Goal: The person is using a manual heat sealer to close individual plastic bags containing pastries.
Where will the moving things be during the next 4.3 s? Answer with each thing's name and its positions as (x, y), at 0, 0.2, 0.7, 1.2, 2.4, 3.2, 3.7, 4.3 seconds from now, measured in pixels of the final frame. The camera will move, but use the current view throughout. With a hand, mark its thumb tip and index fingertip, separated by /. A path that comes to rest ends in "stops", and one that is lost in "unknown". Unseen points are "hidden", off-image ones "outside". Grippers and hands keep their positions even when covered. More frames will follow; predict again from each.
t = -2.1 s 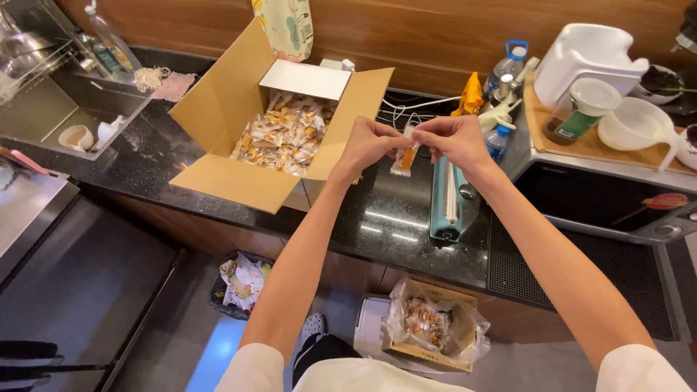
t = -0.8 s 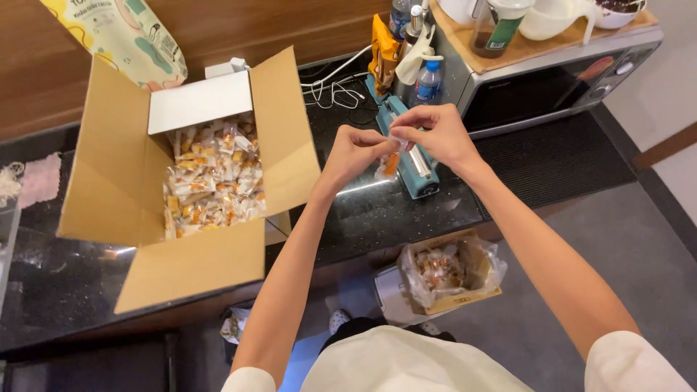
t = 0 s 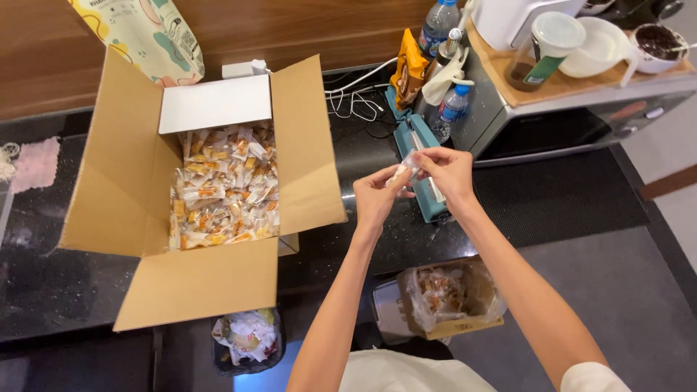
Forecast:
small clear pastry bag: (403, 170) (408, 166) (411, 171) (413, 172) (412, 168) (413, 172) (411, 173) (414, 187)
left hand: (415, 171)/(404, 161) (414, 168)/(402, 163) (415, 171)/(406, 165) (420, 172)/(412, 167) (422, 168)/(414, 163) (411, 166)/(406, 170) (407, 168)/(400, 176) (403, 186)/(397, 192)
right hand: (410, 155)/(415, 153) (435, 151)/(436, 150) (444, 177)/(448, 171) (443, 183)/(447, 180) (438, 186)/(441, 185) (436, 189)/(440, 186) (436, 189)/(440, 186) (441, 188)/(454, 165)

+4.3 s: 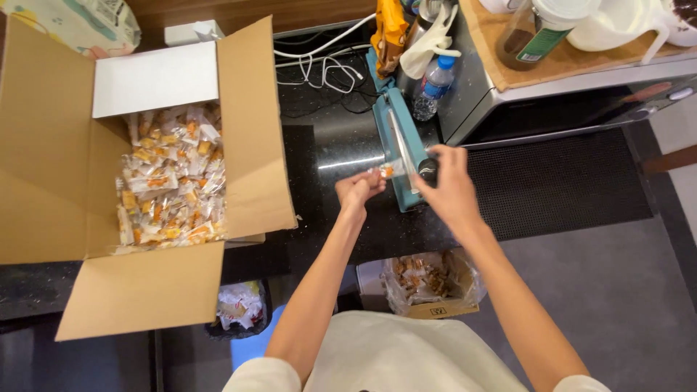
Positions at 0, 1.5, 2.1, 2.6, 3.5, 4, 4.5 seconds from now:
small clear pastry bag: hidden hidden hidden hidden (169, 166) (340, 192) (617, 307)

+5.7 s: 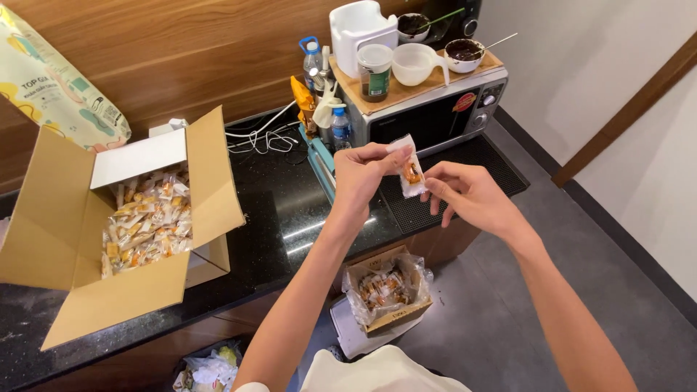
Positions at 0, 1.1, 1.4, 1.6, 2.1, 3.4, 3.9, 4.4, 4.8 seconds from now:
small clear pastry bag: (408, 168) (359, 159) (355, 155) (357, 161) (334, 161) (344, 167) (343, 168) (341, 166) (324, 177)
left hand: (416, 153)/(408, 149) (357, 143)/(353, 142) (351, 142)/(340, 131) (356, 149)/(346, 140) (322, 156)/(312, 147) (346, 151)/(338, 141) (348, 149)/(336, 130) (348, 156)/(344, 154) (329, 171)/(328, 166)
right hand: (425, 181)/(415, 187) (375, 160)/(370, 156) (365, 155)/(364, 150) (366, 162)/(367, 157) (362, 142)/(353, 143) (349, 164)/(354, 168) (352, 166)/(350, 164) (349, 177)/(347, 181) (328, 162)/(327, 150)

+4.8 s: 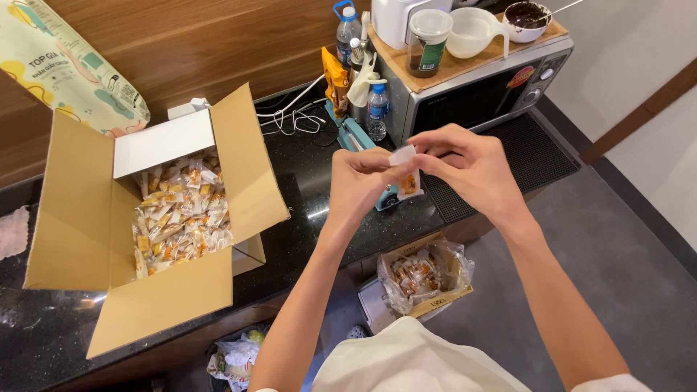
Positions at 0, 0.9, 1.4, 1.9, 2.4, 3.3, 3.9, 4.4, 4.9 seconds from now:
small clear pastry bag: (406, 175) (359, 191) (360, 184) (354, 168) (359, 165) stops
left hand: (412, 168)/(411, 162) (366, 183)/(362, 176) (366, 181)/(360, 175) (362, 166)/(356, 159) (366, 164)/(359, 155) (367, 166)/(358, 158) (367, 166)/(354, 158) (367, 166)/(355, 157) (354, 157)/(350, 159)
right hand: (413, 159)/(411, 144) (360, 170)/(364, 164) (359, 174)/(364, 171) (379, 166)/(384, 154) (382, 171)/(383, 163) (382, 177)/(384, 170) (382, 179)/(383, 173) stops

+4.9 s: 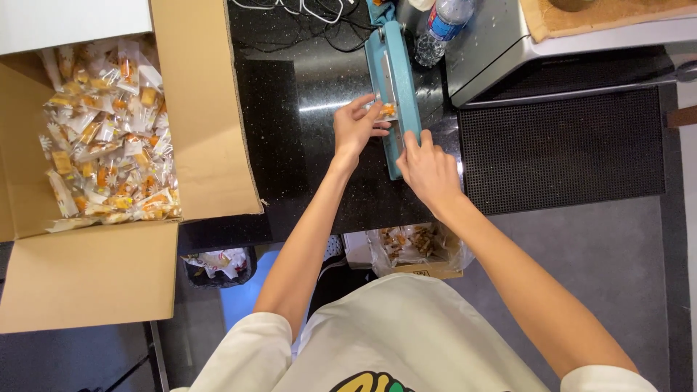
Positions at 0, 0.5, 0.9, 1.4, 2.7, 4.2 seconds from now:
small clear pastry bag: (384, 110) (382, 116) (381, 114) (366, 184) hidden hidden
left hand: (379, 102)/(372, 96) (372, 110)/(368, 116) (373, 107)/(366, 113) (349, 181)/(350, 178) (303, 275)/(318, 260) (88, 197)/(104, 181)
right hand: (407, 151)/(412, 147) (406, 153)/(412, 148) (405, 154)/(410, 143) (409, 205)/(416, 193) (494, 258)/(487, 247) (107, 123)/(112, 118)

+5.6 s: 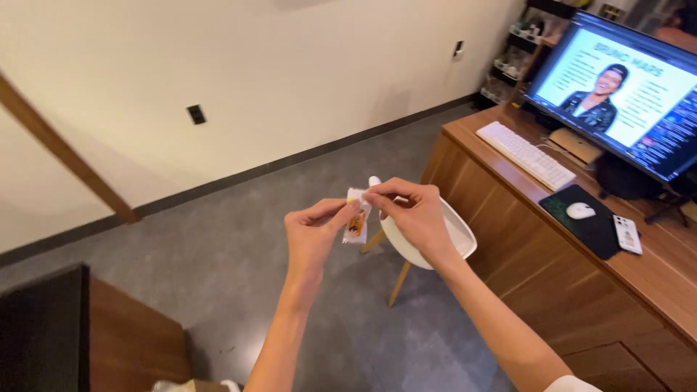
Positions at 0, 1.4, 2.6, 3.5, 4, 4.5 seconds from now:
small clear pastry bag: (356, 218) (480, 83) (442, 110) (50, 310) outside outside
left hand: (365, 207)/(358, 201) (485, 74)/(486, 69) (440, 110)/(440, 116) (50, 303)/(50, 302) outside outside
right hand: (365, 196)/(365, 191) (486, 65)/(488, 61) (442, 89)/(441, 89) (9, 308)/(5, 308) outside outside

